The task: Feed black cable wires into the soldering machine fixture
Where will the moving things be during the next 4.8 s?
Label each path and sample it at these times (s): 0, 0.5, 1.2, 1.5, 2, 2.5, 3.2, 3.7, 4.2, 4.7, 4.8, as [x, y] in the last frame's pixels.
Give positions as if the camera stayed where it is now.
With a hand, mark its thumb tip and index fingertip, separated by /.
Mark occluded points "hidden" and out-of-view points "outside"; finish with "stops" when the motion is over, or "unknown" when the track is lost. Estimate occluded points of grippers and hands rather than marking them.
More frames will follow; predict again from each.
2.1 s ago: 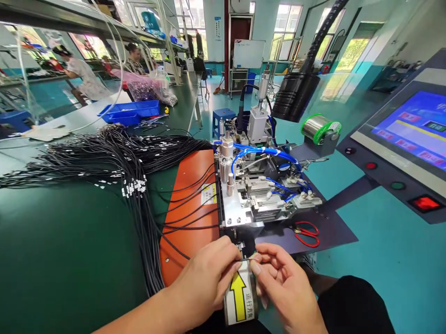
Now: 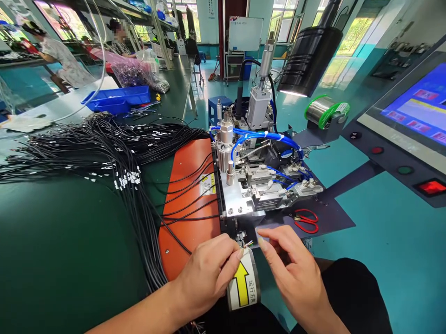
right hand: [263, 243]/[256, 237] [259, 255]/[251, 245] [255, 257]/[247, 241] [260, 256]/[253, 244] [258, 260]/[250, 248] [261, 261]/[252, 244] [252, 259]/[247, 259] [259, 241]/[255, 256] [261, 245]/[255, 256] [254, 241]/[252, 253] [254, 241]/[252, 253]

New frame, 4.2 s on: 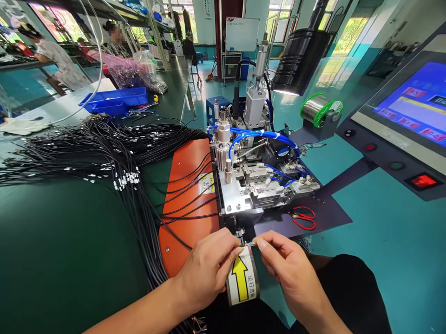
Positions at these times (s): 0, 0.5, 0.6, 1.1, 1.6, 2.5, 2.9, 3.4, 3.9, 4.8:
left hand: [238, 248]/[240, 258] [239, 248]/[239, 257] [238, 248]/[240, 257] [237, 248]/[238, 259] [226, 248]/[237, 251] [223, 238]/[234, 237] [223, 238]/[234, 238] [221, 237]/[233, 238] [224, 239]/[232, 236] [226, 241]/[234, 236]
right hand: [259, 241]/[255, 251] [253, 237]/[252, 249] [253, 237]/[251, 249] [252, 235]/[251, 247] [253, 233]/[250, 245] [247, 224]/[245, 235] stops

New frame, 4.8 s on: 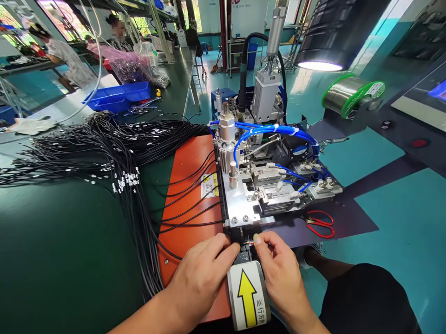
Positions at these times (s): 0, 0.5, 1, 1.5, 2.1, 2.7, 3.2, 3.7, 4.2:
right hand: [255, 237]/[254, 249] [260, 240]/[257, 244] [259, 243]/[257, 252] [256, 243]/[249, 239] [256, 240]/[254, 247] [256, 241]/[250, 241] [258, 240]/[253, 244] [256, 236]/[254, 248] [255, 237]/[253, 249]

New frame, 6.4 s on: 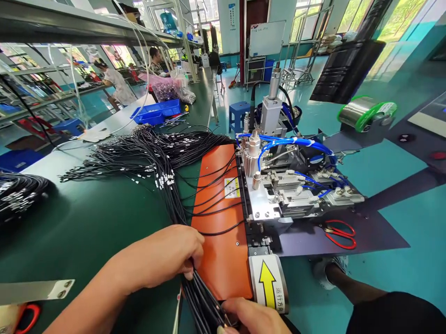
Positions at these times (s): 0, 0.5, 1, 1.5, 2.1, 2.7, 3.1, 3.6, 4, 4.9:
black cable with stripped wire ends: [193, 266] [201, 232] [210, 229] stops
left hand: [188, 265]/[191, 279] [244, 262]/[250, 271] [271, 251]/[274, 259] [268, 250]/[267, 262] [269, 252]/[264, 266] [268, 252]/[264, 264] [269, 253]/[267, 265] [269, 252]/[267, 265] [269, 253]/[266, 264] [268, 256]/[267, 267]

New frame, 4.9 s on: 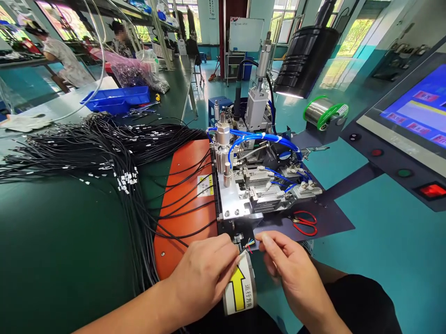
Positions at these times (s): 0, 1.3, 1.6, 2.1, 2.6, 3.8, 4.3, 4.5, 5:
left hand: [237, 256]/[236, 268] [227, 252]/[229, 259] [219, 247]/[235, 242] [216, 247]/[234, 242] [217, 246]/[234, 243] [220, 245]/[232, 242] stops
right hand: [264, 237]/[257, 244] [246, 236]/[246, 248] [247, 232]/[245, 243] [245, 229]/[244, 240] [245, 230]/[243, 239] [244, 238]/[243, 249] [241, 242]/[241, 252] [243, 239]/[244, 250] [246, 236]/[245, 245]

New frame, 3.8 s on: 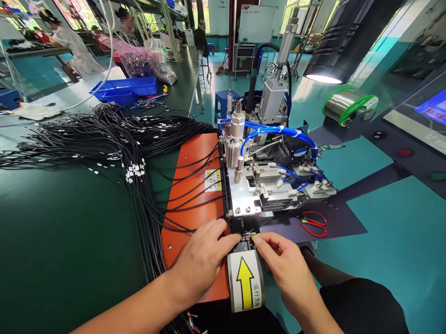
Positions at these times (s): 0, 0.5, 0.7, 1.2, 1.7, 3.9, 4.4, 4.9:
black cable with stripped wire ends: [178, 225] [179, 225] [180, 225] [180, 225] [181, 225] [186, 211] stops
black cable with stripped wire ends: hidden hidden hidden hidden hidden [159, 255] [190, 221] [187, 221]
left hand: [228, 242]/[241, 240] [230, 243]/[241, 240] [230, 243]/[242, 240] [229, 243]/[242, 239] [230, 244]/[241, 240] [163, 247]/[163, 259] [243, 257]/[252, 262] [242, 247]/[246, 250]
right hand: [254, 237]/[251, 248] [249, 241]/[249, 250] [252, 237]/[252, 248] [255, 235]/[253, 243] [255, 228]/[252, 235] unknown

